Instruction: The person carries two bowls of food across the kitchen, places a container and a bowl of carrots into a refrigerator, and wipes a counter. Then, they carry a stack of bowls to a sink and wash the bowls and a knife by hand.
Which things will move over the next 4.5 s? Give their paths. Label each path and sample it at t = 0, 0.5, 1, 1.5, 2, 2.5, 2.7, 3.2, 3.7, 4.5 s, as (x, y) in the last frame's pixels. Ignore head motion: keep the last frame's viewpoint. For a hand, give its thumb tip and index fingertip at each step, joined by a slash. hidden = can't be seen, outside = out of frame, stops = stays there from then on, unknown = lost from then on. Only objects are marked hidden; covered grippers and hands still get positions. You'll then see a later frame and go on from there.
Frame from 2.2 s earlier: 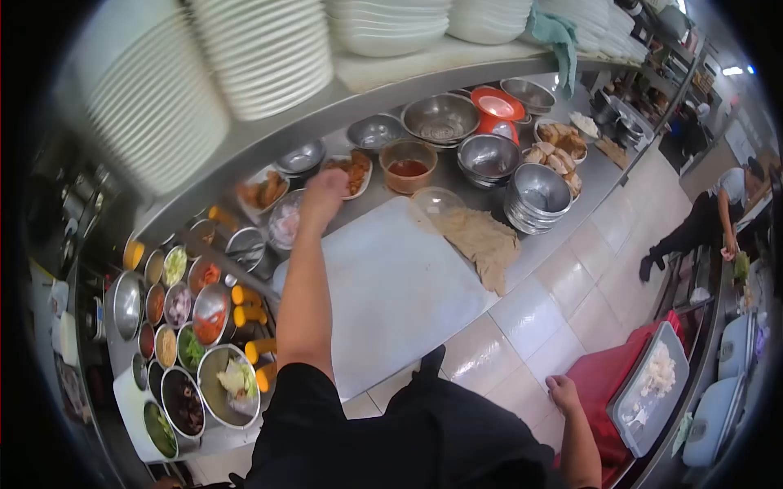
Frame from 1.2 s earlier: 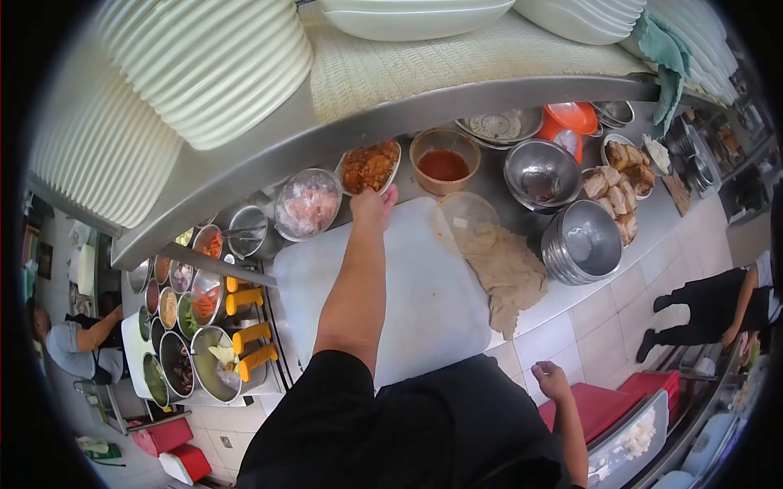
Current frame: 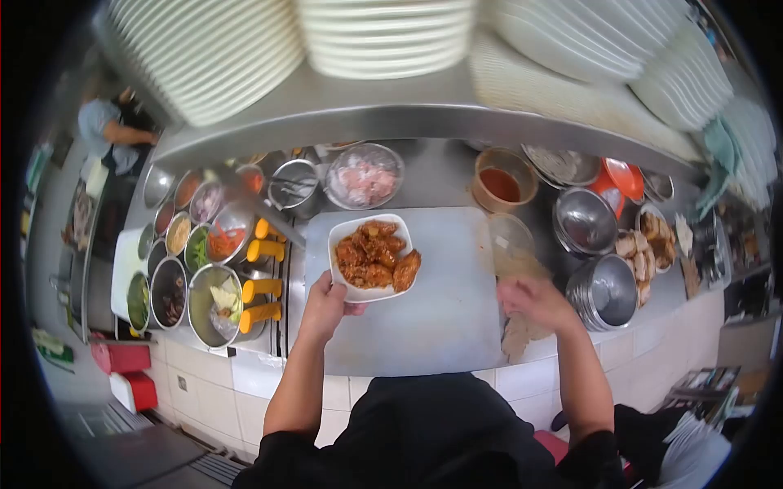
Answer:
white bowl of red glazed chicken: (373, 257) (352, 270) (351, 271) (350, 271) (355, 271) (405, 276) (496, 268) (696, 268) (745, 329) (730, 356)
white bowl of golden fried chicken: (343, 137) (343, 137) (343, 137) (353, 136) (457, 158) (598, 209) (660, 284) (713, 339) (731, 387) (709, 405)
left hand: (341, 284)/(351, 273) (328, 294)/(329, 283) (329, 297)/(328, 283) (329, 299)/(327, 283) (329, 299)/(330, 283) (365, 306)/(374, 292) (458, 298)/(465, 275) (689, 267)/(689, 263) (743, 315)/(743, 320) (727, 347)/(726, 352)
right hand: (506, 291)/(502, 296) (408, 127)/(415, 126) (354, 113)/(358, 103) (351, 108)/(357, 103) (381, 104)/(383, 108) (632, 241)/(623, 241) (680, 319)/(672, 318) (715, 362)/(710, 365) (727, 401)/(724, 401) (712, 399)/(706, 401)

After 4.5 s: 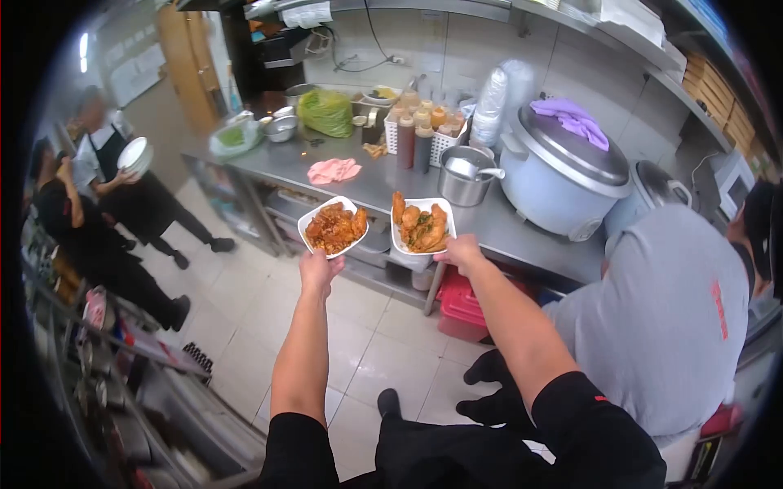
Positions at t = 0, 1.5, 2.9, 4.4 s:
left hand: (322, 250)/(326, 245) outside unknown

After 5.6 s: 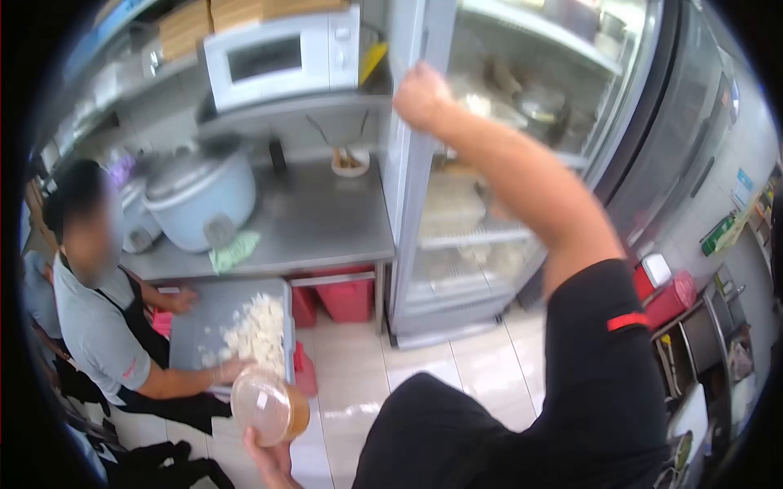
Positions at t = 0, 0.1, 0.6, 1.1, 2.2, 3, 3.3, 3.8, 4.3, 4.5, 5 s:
round plastic sauce container: (272, 407) (283, 400) (369, 362) (471, 271) (502, 242) (493, 251) (502, 247) (522, 221) (506, 203) stops
translucent round lid: (262, 405) (274, 398) (366, 356) (462, 267) (494, 242) (488, 252) (498, 250) (520, 220) (502, 203) stops
glass refrigerator door: (508, 183) (504, 191) (618, 259) (665, 257) (625, 210) stops
steel bowl of sliced carrots: hidden hidden (500, 210) (500, 210) (500, 210) (503, 205) (516, 199) (549, 200) (552, 205) (551, 207) (547, 201)
left hand: (245, 431)/(256, 410) (257, 421)/(269, 404) (350, 368)/(362, 369) (447, 272)/(454, 275) (481, 238)/(482, 246) (486, 263)/(480, 267) (498, 258)/(481, 261) (510, 215)/(486, 227) (514, 211)/(484, 219) (516, 221)/(487, 210) (504, 229)/(481, 217)
right hand: (414, 109)/(418, 111) (416, 123)/(432, 120) (656, 273)/(708, 241) (746, 302)/(768, 311) (559, 263)/(560, 238) (508, 218)/(515, 211) (523, 212)/(529, 206) (561, 220)/(565, 210) (562, 227)/(566, 217) (560, 231)/(565, 222) (553, 226)/(558, 217)

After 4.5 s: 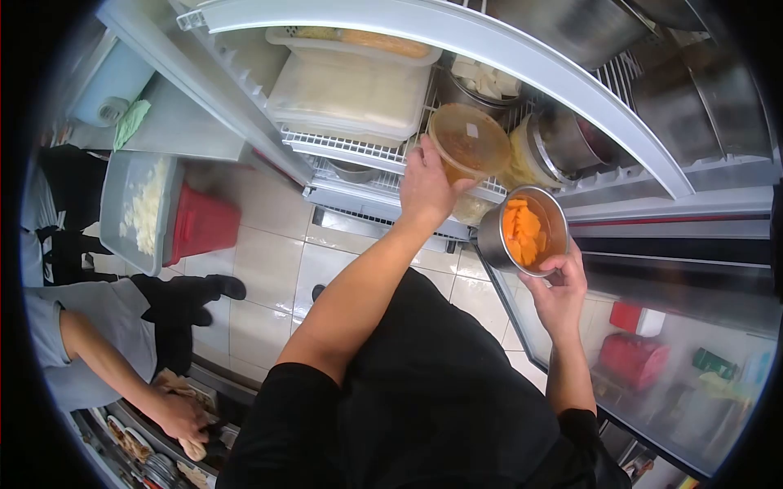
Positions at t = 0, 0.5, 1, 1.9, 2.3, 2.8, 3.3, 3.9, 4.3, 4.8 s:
steel bowl of sliced carrots: (525, 231) (519, 214) (480, 127) (434, 127) hidden hidden hidden hidden hidden hidden
left hand: (469, 185)/(422, 136) (444, 182)/(412, 141) (386, 226)/(365, 200) (183, 320)/(182, 329) (170, 393)/(178, 400) (226, 481)/(232, 476) outside/(204, 485) outside outside outside
right hand: (522, 273)/(545, 266) (514, 254)/(539, 247) (474, 161)/(498, 155) (268, 245)/(269, 242) (187, 264)/(186, 255) (189, 348)/(186, 340) (179, 399)/(176, 390) (192, 486)/outside outside outside

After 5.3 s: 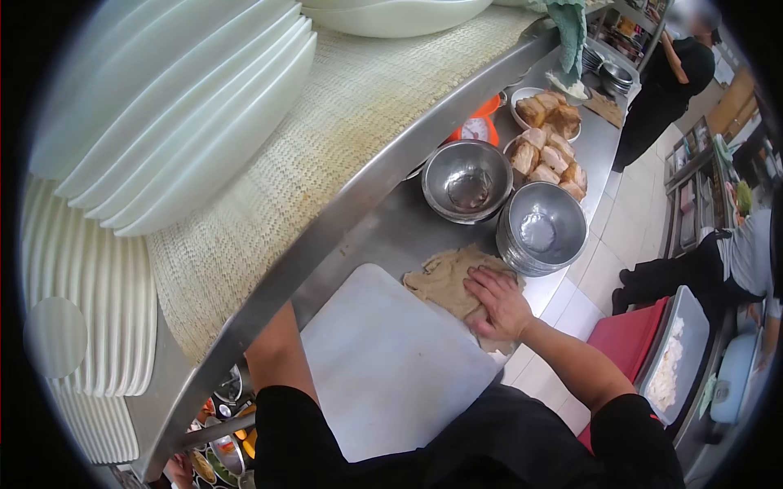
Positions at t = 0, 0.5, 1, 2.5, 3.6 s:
tan wiping cloth: (461, 287) (432, 244) (336, 221) (388, 475) hidden
stack of steel bowls: hidden hidden (331, 449) outside outside
left hand: (272, 221)/(276, 223) (260, 246)/(262, 245) (348, 469)/(316, 450) outside outside
right hand: (474, 317)/(467, 285) (411, 263)/(413, 229) (324, 244)/(316, 237) outside outside

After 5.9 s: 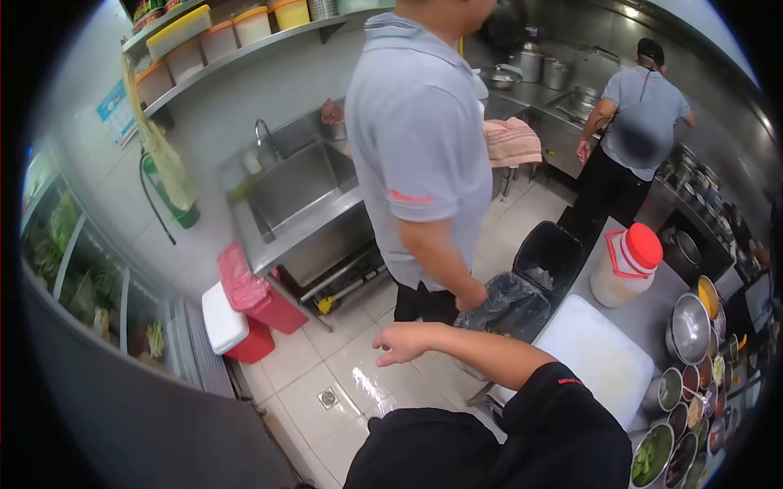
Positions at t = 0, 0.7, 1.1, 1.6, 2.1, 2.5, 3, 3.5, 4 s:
stack of steel bowls: hidden (256, 242) (252, 174) (314, 219) (308, 206) (308, 206) (308, 206) (308, 206) (320, 237)
left hand: outside/(266, 484) (254, 265)/(261, 261) (253, 197)/(251, 194) (308, 229)/(305, 232) (288, 148)/(287, 138) (269, 173)/(274, 173) (275, 174)/(273, 168) (274, 189)/(278, 190) (311, 248)/(309, 253)
right hand: (378, 368)/(374, 349) (426, 237)/(417, 241) (350, 236)/(361, 231) (345, 191)/(353, 186) stops

